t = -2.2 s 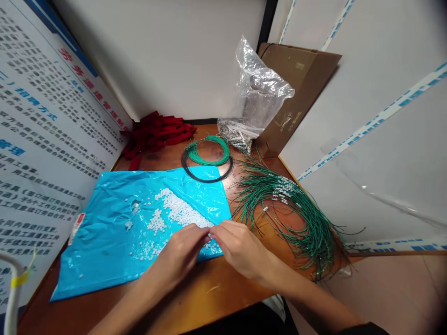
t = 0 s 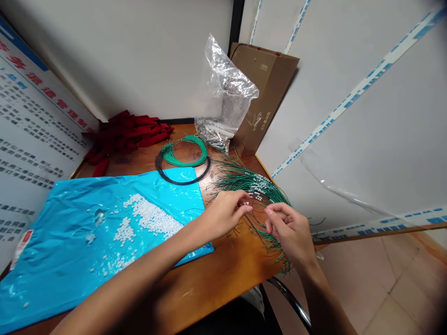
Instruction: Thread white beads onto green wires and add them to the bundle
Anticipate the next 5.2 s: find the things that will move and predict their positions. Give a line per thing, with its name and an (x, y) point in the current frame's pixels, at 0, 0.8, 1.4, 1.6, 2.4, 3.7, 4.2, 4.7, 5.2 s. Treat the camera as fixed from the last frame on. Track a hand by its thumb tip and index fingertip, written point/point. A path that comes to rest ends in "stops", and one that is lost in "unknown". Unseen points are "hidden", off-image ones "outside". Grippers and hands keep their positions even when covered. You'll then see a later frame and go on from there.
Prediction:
green wire with white bead: (258, 207) (279, 182) (259, 183) (258, 184) hidden hidden hidden hidden hidden
left hand: (249, 206)/(250, 204) (260, 195)/(267, 199) (241, 183)/(245, 190) (241, 187)/(240, 191) (169, 212)/(167, 219) (171, 217)/(170, 225) (172, 220)/(171, 227) (173, 221)/(172, 228) (168, 217)/(170, 221)
right hand: (267, 209)/(266, 214) (296, 191)/(300, 186) (279, 194)/(276, 189) (276, 195)/(276, 196) unknown

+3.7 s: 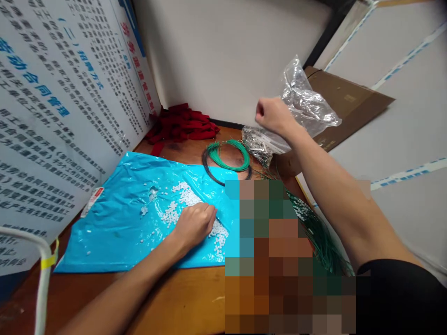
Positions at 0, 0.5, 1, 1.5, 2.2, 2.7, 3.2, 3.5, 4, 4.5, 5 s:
thin black wire: hidden hidden hidden (228, 172) (314, 98) (213, 213) (205, 223) (207, 226) (207, 214) (209, 217) (208, 210)
left hand: (216, 212)/(211, 218) (217, 214)/(211, 221) (218, 216)/(212, 222) (215, 211)/(212, 215) (227, 196)/(229, 189) (204, 203)/(209, 203) (198, 202)/(203, 207) (199, 204)/(204, 208) (211, 219)/(209, 221) (212, 222)/(208, 226) (206, 215)/(202, 219)
right hand: (260, 112)/(260, 113) (228, 176)/(228, 179) (228, 181)/(228, 184) (234, 174)/(229, 175) (342, 76)/(332, 63) (222, 216)/(217, 219) (218, 237)/(213, 240) (223, 240)/(217, 244) (207, 213)/(206, 215) (209, 214)/(211, 216) (215, 244)/(211, 247)

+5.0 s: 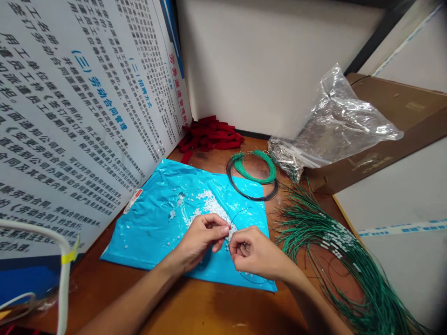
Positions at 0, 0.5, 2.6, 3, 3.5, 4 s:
thin black wire: (233, 221) (232, 225) (256, 242) (234, 241) stops
thin green wire: hidden hidden (353, 218) (234, 241) stops
left hand: (232, 228)/(227, 231) (232, 230)/(229, 236) (261, 240)/(253, 249) (235, 239)/(230, 249) (227, 236)/(230, 240) (228, 237)/(232, 241)
right hand: (238, 259)/(234, 263) (243, 269)/(243, 270) unknown

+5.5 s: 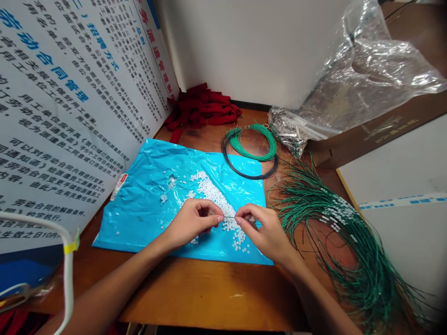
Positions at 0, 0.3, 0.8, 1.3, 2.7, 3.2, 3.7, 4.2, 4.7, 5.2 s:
thin black wire: (229, 218) (229, 216) (229, 216) (228, 215) (231, 214) (256, 191) (212, 206) (222, 217) stops
thin green wire: (229, 218) (229, 216) (229, 216) (228, 215) (231, 214) (265, 190) (215, 206) (222, 217) stops
left hand: (225, 218)/(223, 220) (223, 217)/(223, 218) (224, 215)/(223, 214) (223, 210)/(224, 212) (218, 217)/(221, 220) (205, 199)/(204, 206) (210, 205)/(208, 214) (221, 218)/(224, 223) (221, 212)/(220, 216) (224, 217)/(224, 218)
right hand: (237, 219)/(236, 222) (239, 218)/(238, 221) (240, 220)/(237, 223) (238, 221)/(232, 223) (248, 217)/(245, 223) (349, 189)/(345, 193) (313, 190)/(304, 192) (226, 219)/(221, 221) (230, 217)/(227, 220) (227, 219)/(227, 222)

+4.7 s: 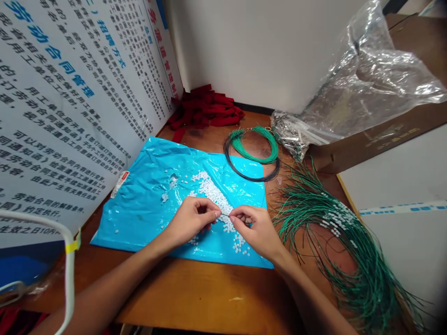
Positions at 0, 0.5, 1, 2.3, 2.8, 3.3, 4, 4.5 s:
thin black wire: (225, 215) (227, 218) (226, 219) (227, 222) (228, 225) (229, 222) stops
thin green wire: (225, 215) (227, 218) (226, 219) (227, 222) (228, 225) (229, 222) stops
left hand: (223, 213)/(221, 217) (226, 218)/(225, 219) (226, 218)/(225, 220) (228, 223)/(225, 225) (228, 226)/(226, 229) (231, 225)/(227, 226) (231, 220)/(228, 223) (233, 220)/(228, 225)

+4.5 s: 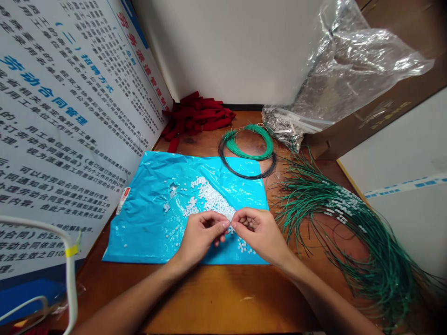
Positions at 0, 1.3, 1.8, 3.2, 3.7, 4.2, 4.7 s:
thin black wire: (230, 222) (231, 222) (231, 224) (239, 229) stops
thin green wire: (230, 222) (231, 222) (231, 224) (239, 229) stops
left hand: (233, 222)/(229, 226) (233, 223)/(231, 225) (232, 223)/(230, 227) (227, 232)/(229, 233) (230, 230)/(230, 231) (230, 231)/(229, 235) (228, 226)/(232, 228)
right hand: (233, 224)/(233, 227) (233, 224)/(232, 228) (233, 225)/(230, 228) (242, 231)/(239, 234) (242, 229)/(240, 232) stops

